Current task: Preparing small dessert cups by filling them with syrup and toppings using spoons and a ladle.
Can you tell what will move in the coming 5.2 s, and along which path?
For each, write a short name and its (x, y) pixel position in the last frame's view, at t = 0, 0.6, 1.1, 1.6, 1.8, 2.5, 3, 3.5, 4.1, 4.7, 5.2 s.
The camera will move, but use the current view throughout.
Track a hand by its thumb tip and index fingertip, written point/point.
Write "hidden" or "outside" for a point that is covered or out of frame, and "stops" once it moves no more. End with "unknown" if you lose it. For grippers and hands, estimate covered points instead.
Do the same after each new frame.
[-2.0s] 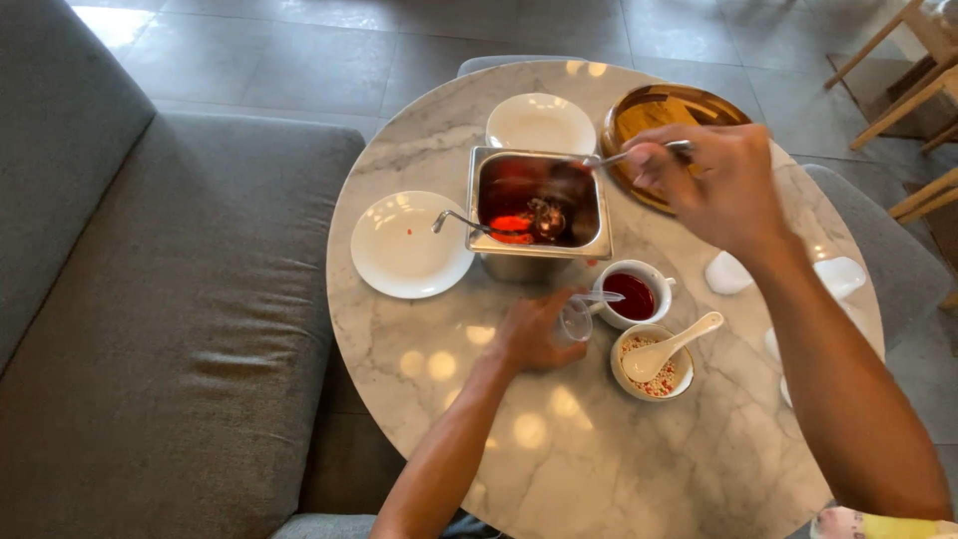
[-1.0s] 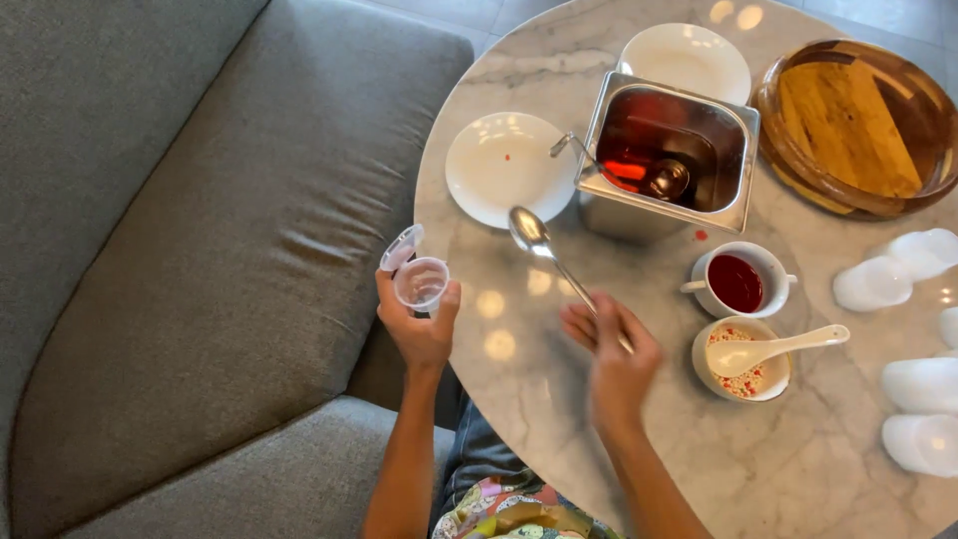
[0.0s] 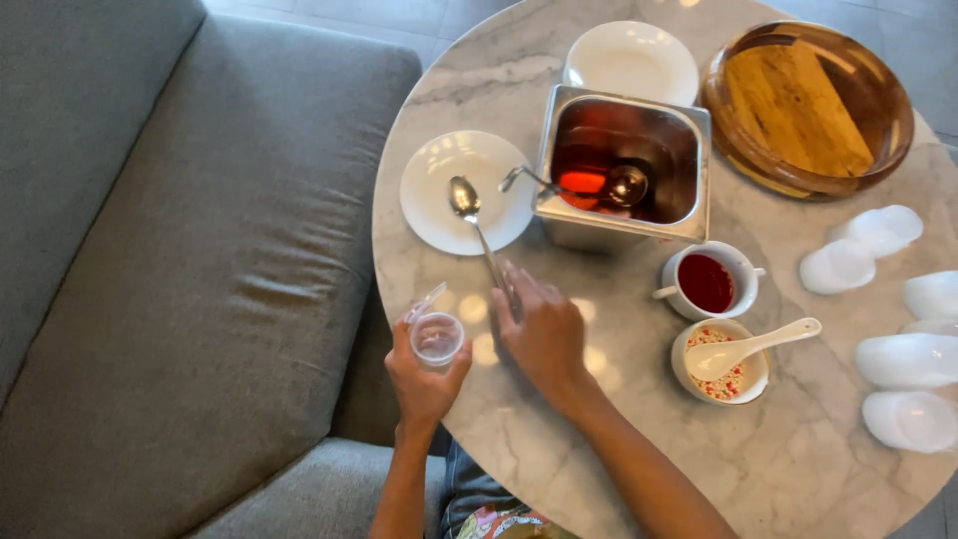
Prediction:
long metal ladle: (561, 190) (647, 151) (714, 181) (694, 202) (699, 194) (705, 197) (697, 197) (698, 204) (704, 206) (696, 203) (759, 213)
left hand: (471, 340)/(436, 320) (468, 342)/(428, 308) stops
right hand: (497, 294)/(504, 267) (662, 98)/(648, 94) (752, 132)/(725, 150) (734, 159)/(698, 194) (741, 153)/(706, 186) (747, 159)/(714, 198) (744, 157)/(708, 195) (748, 163)/(707, 206) (747, 172)/(708, 218) (770, 162)/(725, 196) (853, 213)/(800, 208)

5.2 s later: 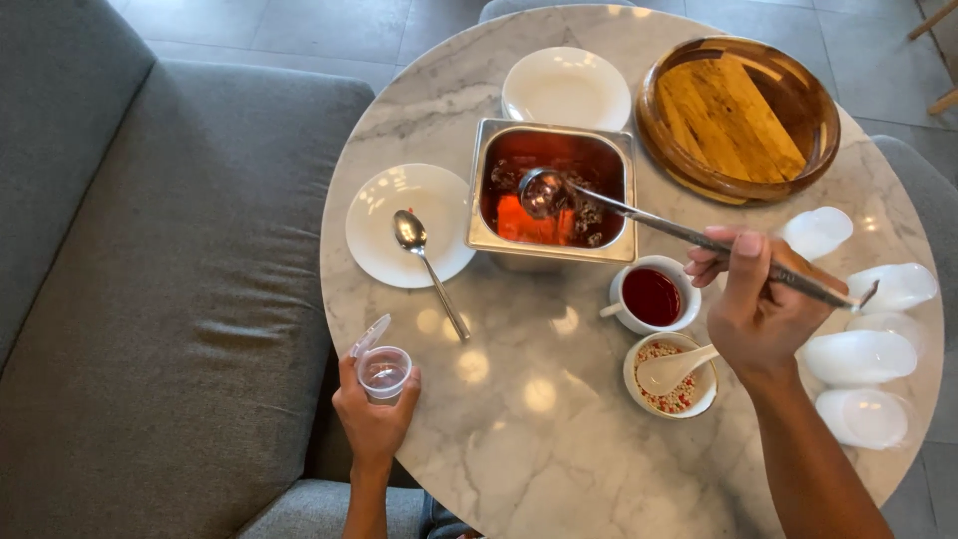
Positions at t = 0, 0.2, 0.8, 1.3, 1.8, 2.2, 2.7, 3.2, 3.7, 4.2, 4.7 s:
long metal ladle: (681, 232) (682, 238) (666, 235) (662, 219) (718, 207) (723, 218) (693, 249) (653, 264) (640, 243) (673, 245) (704, 254)
right hand: (751, 234)/(710, 229) (759, 266)/(722, 254) (712, 257)/(686, 261) (720, 209)/(684, 216) (825, 222)/(764, 219) (815, 256)/(764, 244) (751, 296)/(716, 302) (700, 306)/(662, 293) (677, 239)/(646, 240) (752, 218)/(716, 252) (778, 253)/(739, 259)

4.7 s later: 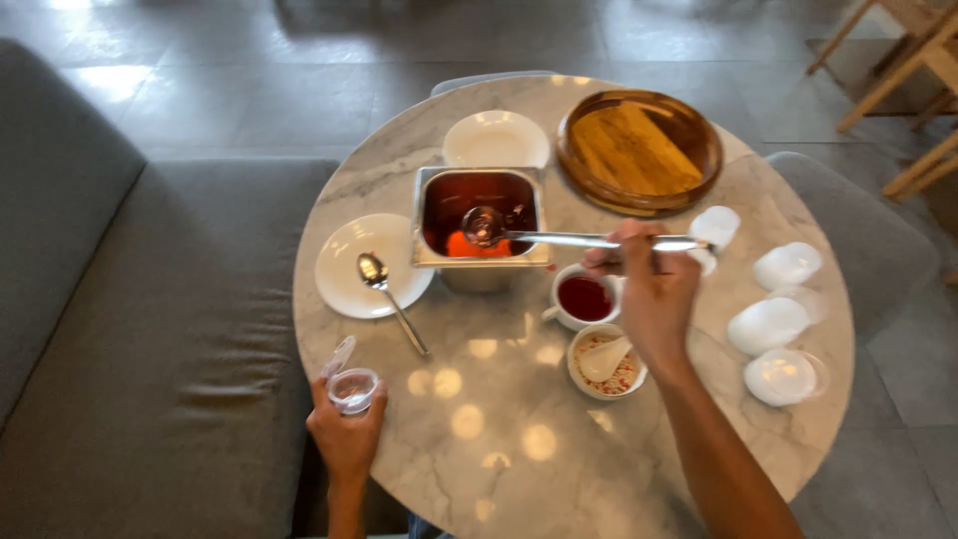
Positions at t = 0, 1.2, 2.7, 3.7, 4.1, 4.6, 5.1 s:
long metal ladle: (584, 240) (547, 230) (532, 217) (561, 217) (561, 214) (568, 203) (546, 209)
right hand: (632, 229)/(610, 239) (561, 239)/(551, 235) (532, 163)/(509, 222) (594, 156)/(599, 207) (594, 169)/(594, 212) (584, 180)/(591, 228) (558, 193)/(565, 240)

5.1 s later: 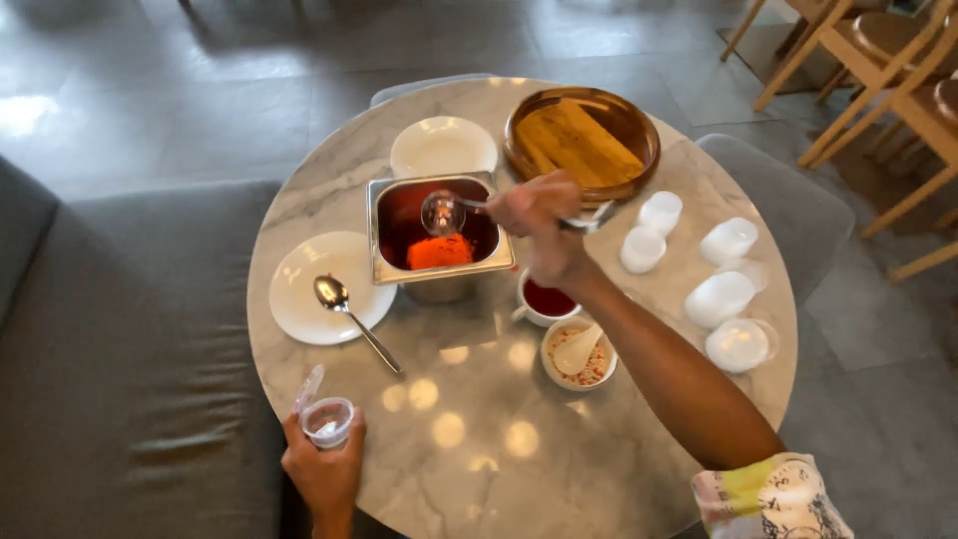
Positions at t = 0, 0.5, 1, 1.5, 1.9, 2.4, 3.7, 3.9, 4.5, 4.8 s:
clear plastic cup with hinged lid: (326, 422) (325, 420) (324, 419) (325, 420) (336, 420) (454, 404) stops
long metal ladle: (509, 213) (495, 244) (500, 241) (523, 240) (525, 233) (546, 240) (532, 243) (519, 241) (492, 231) (490, 206)
left hand: (357, 410)/(321, 405) (354, 409)/(306, 396) (353, 407)/(305, 394) (353, 408)/(308, 394) (369, 410)/(326, 402) (487, 413)/(453, 380) (495, 412)/(463, 385) (495, 410)/(468, 393) (495, 414)/(431, 358) (492, 412)/(432, 358)
right hand: (519, 196)/(530, 241) (492, 214)/(517, 251) (510, 212)/(522, 251) (537, 212)/(547, 254) (554, 204)/(555, 247) (580, 213)/(574, 259) (552, 212)/(554, 257) (541, 197)/(540, 241) (499, 188)/(499, 197) (486, 152)/(505, 162)

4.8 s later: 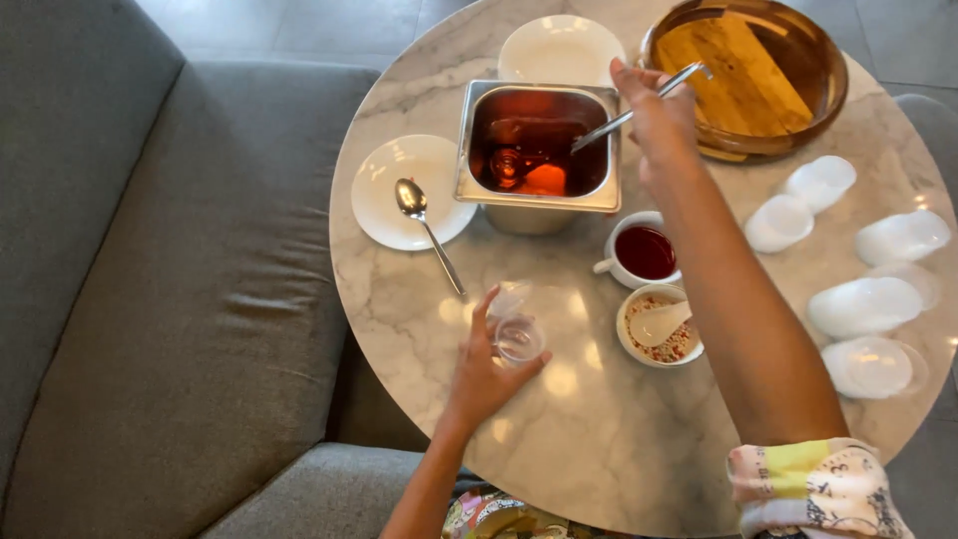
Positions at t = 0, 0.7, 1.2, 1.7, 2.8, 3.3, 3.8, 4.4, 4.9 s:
clear plastic cup with hinged lid: (516, 338) (510, 329) (536, 317) (581, 276) (452, 254) (314, 245) (313, 244) (398, 220) (407, 209)
metal spoon: (430, 235) (430, 235) (430, 235) (430, 235) (430, 235) (424, 231) (450, 243) (590, 146) (604, 157)
left hand: (547, 357)/(497, 286) (539, 343)/(494, 326) (565, 339)/(525, 303) (603, 298)/(571, 249) (489, 259)/(457, 227) (345, 223)/(279, 259) (341, 225)/(277, 262) (429, 211)/(389, 196) (441, 205)/(387, 184)
right hand: (618, 61)/(636, 78) (615, 71)/(637, 87) (762, 273)/(763, 287) (727, 282)/(714, 317) (642, 346)/(637, 337) (422, 272)/(447, 262) (476, 274)/(469, 269) (651, 198)/(637, 185) (675, 165)/(638, 172)

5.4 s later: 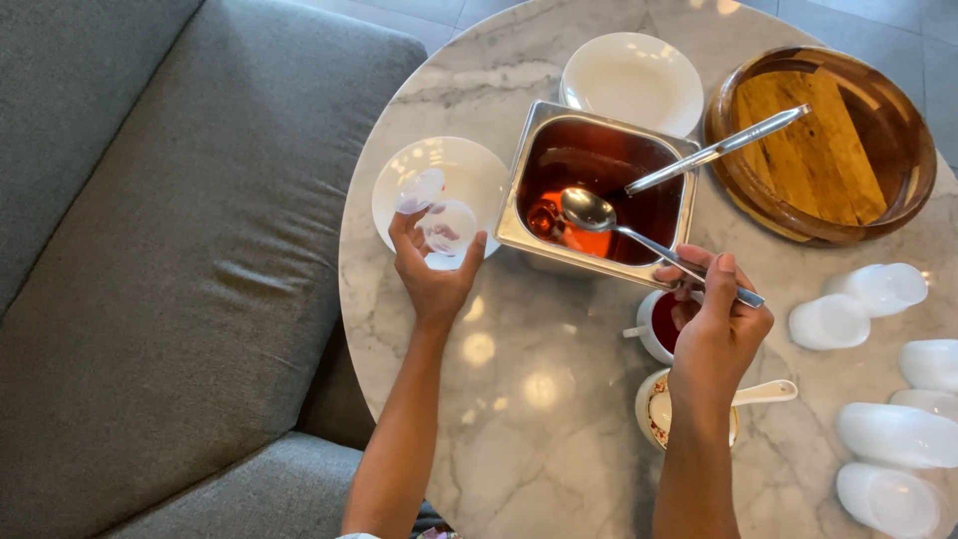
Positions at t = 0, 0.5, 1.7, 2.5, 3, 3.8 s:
clear plastic cup with hinged lid: (446, 228) (445, 227) (510, 163) (413, 237) (427, 251) (466, 246)
metal spoon: (651, 244) (650, 243) (739, 239) (702, 239) (724, 233) (719, 224)
left hand: (486, 235)/(414, 206) (485, 233)/(404, 196) (567, 174)/(474, 126) (459, 237)/(386, 216) (468, 262)/(413, 218) (511, 263)/(442, 227)
right hand: (726, 262)/(675, 252) (724, 257)/(674, 250) (897, 274)/(792, 256) (843, 264)/(749, 256) (868, 263)/(776, 249) (850, 255)/(766, 244)

